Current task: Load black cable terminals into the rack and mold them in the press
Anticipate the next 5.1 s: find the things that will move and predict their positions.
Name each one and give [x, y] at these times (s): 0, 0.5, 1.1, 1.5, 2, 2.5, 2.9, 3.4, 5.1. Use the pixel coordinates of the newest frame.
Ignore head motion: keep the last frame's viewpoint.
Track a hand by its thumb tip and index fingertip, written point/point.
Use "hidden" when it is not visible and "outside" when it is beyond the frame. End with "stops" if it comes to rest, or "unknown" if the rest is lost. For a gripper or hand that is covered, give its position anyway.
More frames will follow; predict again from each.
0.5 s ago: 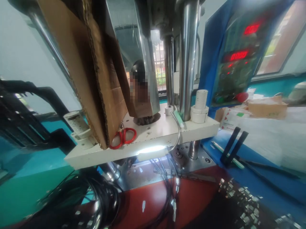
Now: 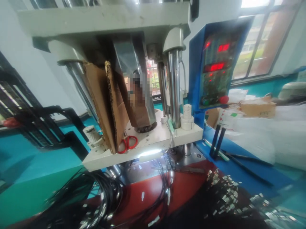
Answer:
bunch of black cables with metal terminals: [165, 183] [165, 183] [162, 186] [156, 189] [144, 185] stops
bunch of black cables with metal terminals: hidden hidden hidden hidden hidden [156, 223] [154, 217] [154, 218] [164, 198]

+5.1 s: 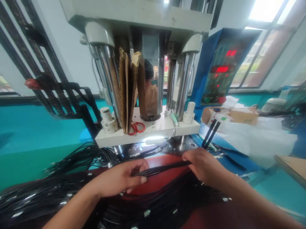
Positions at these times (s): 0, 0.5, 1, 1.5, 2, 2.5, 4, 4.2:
bunch of black cables with metal terminals: [165, 168] [196, 188] [181, 164] [179, 162] [179, 165] [178, 163] [180, 162] [182, 161]
left hand: [148, 180]/[145, 179] outside/[196, 206] [187, 186]/[188, 173] [187, 193]/[185, 176] [186, 188]/[181, 178] [186, 186]/[182, 176] stops
right hand: [191, 165]/[186, 165] [197, 166]/[195, 167] [213, 208]/[204, 206] [187, 163]/[181, 152] [186, 155]/[188, 162] [185, 151]/[184, 158] [185, 144]/[180, 149] [183, 147]/[177, 146]

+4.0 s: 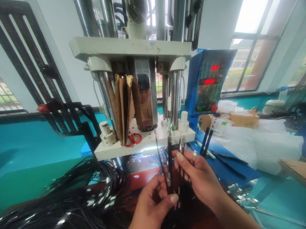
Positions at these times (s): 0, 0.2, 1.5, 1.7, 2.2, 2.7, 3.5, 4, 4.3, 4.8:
bunch of black cables with metal terminals: [172, 173] [175, 172] [180, 174] [181, 180] [186, 189] [186, 196] [188, 189] [189, 194] [193, 194] [185, 195]
right hand: [176, 155]/[172, 160] [174, 158]/[170, 157] [171, 158]/[170, 163] [171, 155]/[172, 161] [175, 169]/[177, 178] [176, 164]/[174, 174] [184, 160]/[180, 164] [185, 161]/[190, 172] [181, 164]/[192, 168] [197, 168]/[192, 173]

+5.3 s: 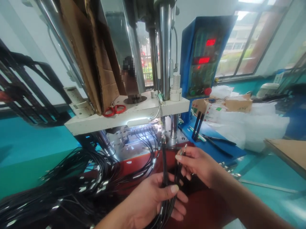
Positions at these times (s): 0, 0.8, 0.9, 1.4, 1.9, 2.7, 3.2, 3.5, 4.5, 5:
bunch of black cables with metal terminals: [169, 180] [177, 185] [177, 196] [172, 191] [167, 188] [175, 190] [174, 191] [174, 192] [180, 188] [175, 189]
long metal terminal rack: hidden hidden [174, 147] [172, 148] [183, 160] [185, 171] [183, 172] [183, 173] [190, 174] [189, 174]
left hand: [178, 187]/[178, 183] [187, 189]/[186, 191] [186, 191]/[186, 190] [178, 187]/[174, 185] [180, 192]/[173, 190] [195, 195]/[194, 206] [194, 196]/[196, 207] [193, 198]/[192, 206] [197, 204]/[188, 196] [191, 193]/[184, 193]
right hand: [177, 156]/[177, 160] [169, 158]/[168, 161] [166, 164]/[166, 170] [173, 151]/[172, 148] [190, 169]/[186, 169] [191, 175]/[184, 174] [191, 178]/[184, 174] [192, 180]/[185, 175] [200, 181]/[192, 178] [199, 181]/[191, 179]

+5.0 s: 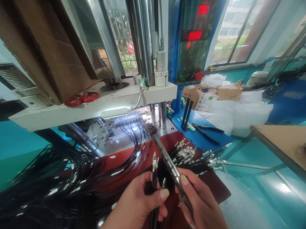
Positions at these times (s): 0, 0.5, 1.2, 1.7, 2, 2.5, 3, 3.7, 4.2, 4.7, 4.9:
bunch of black cables with metal terminals: [155, 186] [160, 185] [162, 186] [149, 185] [150, 183] [150, 185] [152, 184] [155, 184] [150, 183] [151, 181] [151, 180]
long metal terminal rack: [172, 167] [171, 169] [170, 169] [172, 168] [171, 169] [170, 169] [169, 170] [168, 171] [171, 170] [168, 171] [166, 171]
left hand: [171, 190]/[166, 188] [176, 198]/[176, 205] [178, 198]/[177, 202] [156, 174]/[155, 179] [162, 179]/[159, 181] [163, 180]/[161, 180] [169, 188]/[167, 194] [172, 184]/[169, 192] [161, 178]/[160, 178] [167, 180]/[164, 187] [166, 182]/[163, 189]
right hand: [181, 175]/[175, 171] [181, 177]/[172, 172] [178, 180]/[172, 172] [178, 193]/[177, 177] [180, 192]/[176, 175] [183, 179]/[173, 175] [180, 184]/[174, 174] [179, 179]/[170, 174] [182, 176]/[173, 175] [178, 183]/[171, 177] [177, 183]/[171, 179]

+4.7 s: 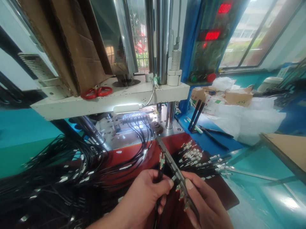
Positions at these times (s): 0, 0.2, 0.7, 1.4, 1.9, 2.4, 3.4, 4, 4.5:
bunch of black cables with metal terminals: [159, 179] [159, 178] [157, 179] [152, 177] [151, 178] [151, 178] [149, 178] [149, 178] [154, 173]
left hand: [175, 180]/[172, 186] [174, 181]/[171, 188] [171, 175]/[170, 181] [164, 170]/[162, 174] [166, 174]/[164, 178] [164, 175]/[162, 179] [162, 175]/[164, 179] [164, 173]/[163, 177] [170, 170]/[164, 177]

